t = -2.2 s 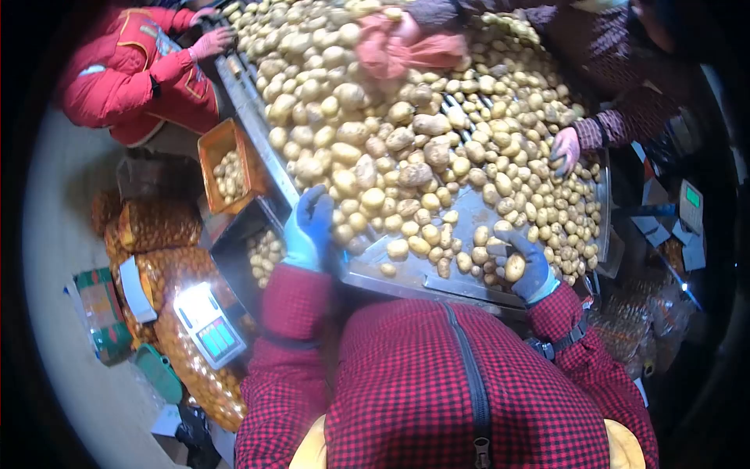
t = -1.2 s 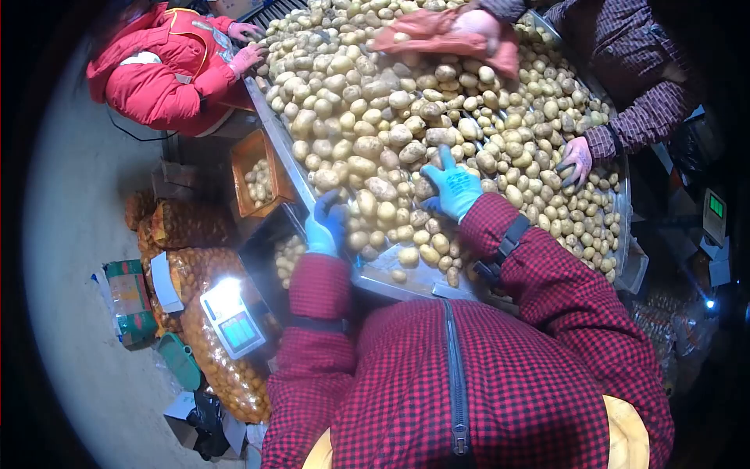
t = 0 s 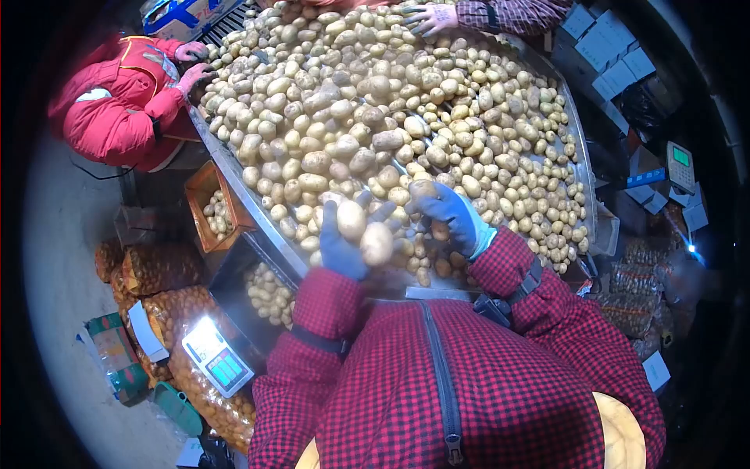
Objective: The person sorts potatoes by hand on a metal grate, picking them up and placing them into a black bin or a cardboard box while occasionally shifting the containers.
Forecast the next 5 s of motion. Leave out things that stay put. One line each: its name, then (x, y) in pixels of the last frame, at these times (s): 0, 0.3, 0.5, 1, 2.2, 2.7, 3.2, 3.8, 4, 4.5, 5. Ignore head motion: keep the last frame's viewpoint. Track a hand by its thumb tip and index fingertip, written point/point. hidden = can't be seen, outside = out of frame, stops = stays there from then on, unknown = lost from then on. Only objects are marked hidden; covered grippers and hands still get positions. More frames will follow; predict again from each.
small yellow potato: (441, 231) (454, 227) (463, 224) hidden hidden hidden hidden hidden hidden hidden hidden
pair of large pale potatoes: (364, 232) (353, 241) (343, 240) (311, 239) hidden hidden hidden hidden hidden hidden hidden
rough brown potato: (423, 191) (383, 217) (374, 216) (332, 216) hidden hidden hidden hidden hidden hidden hidden
round tan potato: hidden hidden hidden hidden hidden hidden (347, 222) (323, 242) (324, 264) (310, 267) (308, 290)
pinkish tan potato: hidden hidden hidden hidden hidden hidden hidden (344, 148) (344, 148) (333, 214) (311, 260)
left hand: (327, 203)/(371, 192) (318, 206)/(366, 197) (309, 208)/(358, 195) (292, 214)/(316, 202) (331, 171)/(323, 148) (306, 163)/(309, 155) (331, 213)/(350, 208) (310, 237)/(328, 232) (308, 240)/(331, 237) (302, 234)/(330, 223) (292, 250)/(324, 247)
right hand: (418, 204)/(407, 195) (406, 222)/(397, 197) (451, 206)/(437, 189) (495, 200)/(494, 194) (484, 210)/(484, 203) (486, 213)/(484, 206) (485, 213)/(480, 208) (436, 171)/(435, 160) (351, 159)/(352, 132) (340, 201)/(341, 181) (346, 217)/(341, 196)

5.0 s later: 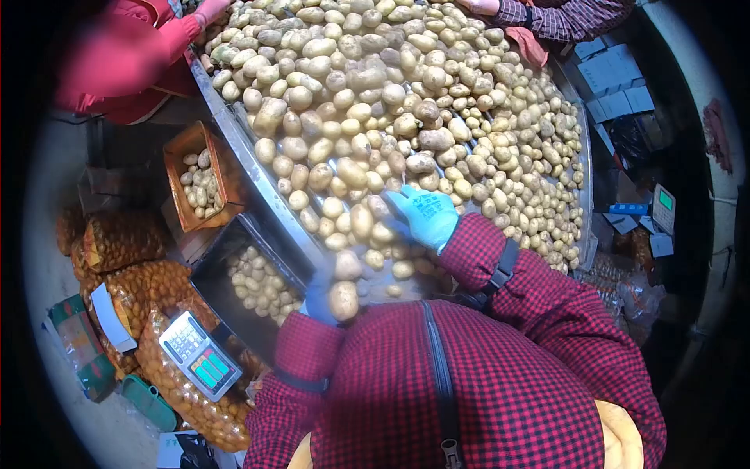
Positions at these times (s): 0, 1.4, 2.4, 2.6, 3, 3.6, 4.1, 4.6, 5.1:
small yellow potato: hidden (483, 194) hidden hidden hidden hidden hidden hidden (460, 193)
round tan potato: (343, 300) (367, 297) (239, 244) hidden hidden hidden hidden hidden hidden
pinkish tan potato: (347, 265) (361, 262) (210, 226) hidden hidden hidden hidden hidden hidden
mottled brown potato: (420, 163) (455, 165) (235, 209) hidden hidden hidden hidden hidden hidden
left hand: (327, 253)/(360, 250) (335, 251)/(374, 243) (189, 225)/(213, 202) (167, 199)/(178, 193) (209, 129)/(214, 126) (417, 114)/(418, 86) (313, 82)/(314, 72) (300, 84)/(286, 69) (400, 141)/(399, 113)
right hand: (391, 220)/(386, 195) (471, 164)/(450, 159) (455, 172)/(453, 159) (455, 174)/(452, 158) (455, 176)/(452, 158) (455, 176)/(453, 157) (455, 178)/(453, 161) (456, 177)/(453, 160) (453, 161)/(435, 156)

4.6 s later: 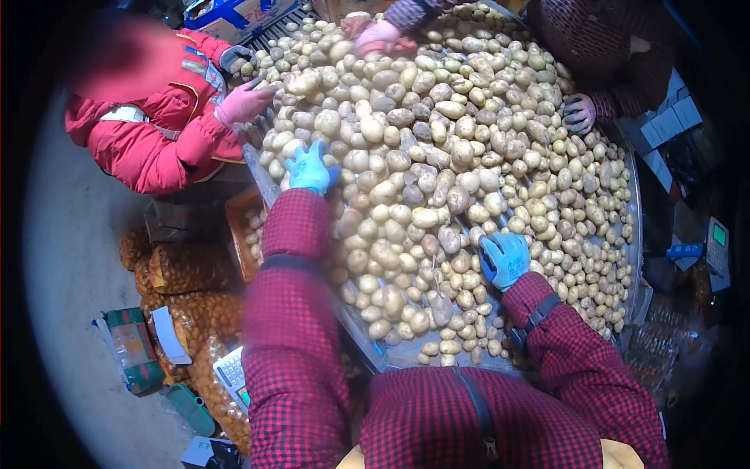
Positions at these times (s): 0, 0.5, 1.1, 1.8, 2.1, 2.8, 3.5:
small yellow potato: hidden (480, 278) (510, 308) (518, 347) (523, 355) (530, 387) (545, 382)
greenish yellow potato: hidden (406, 234) (506, 290) (520, 331) (523, 341) (518, 379) (536, 370)
small pale potato: hidden hidden (491, 274) (503, 320) (517, 324) (525, 364) (545, 357)
large oblong potato: (310, 199) (310, 199) (314, 221) (320, 255) (322, 293) (258, 297) hidden
left hand: (335, 167)/(321, 151) (415, 236)/(409, 213) (345, 203)/(328, 177) (293, 244)/(326, 225) (297, 269)/(332, 249) (229, 305)/(247, 289) (382, 288)/(367, 265)
right hand: (485, 255)/(481, 240) (473, 247)/(458, 241) (496, 277)/(477, 267) (508, 321)/(491, 315) (530, 314)/(503, 310) (549, 353)/(518, 346) (555, 355)/(539, 345)

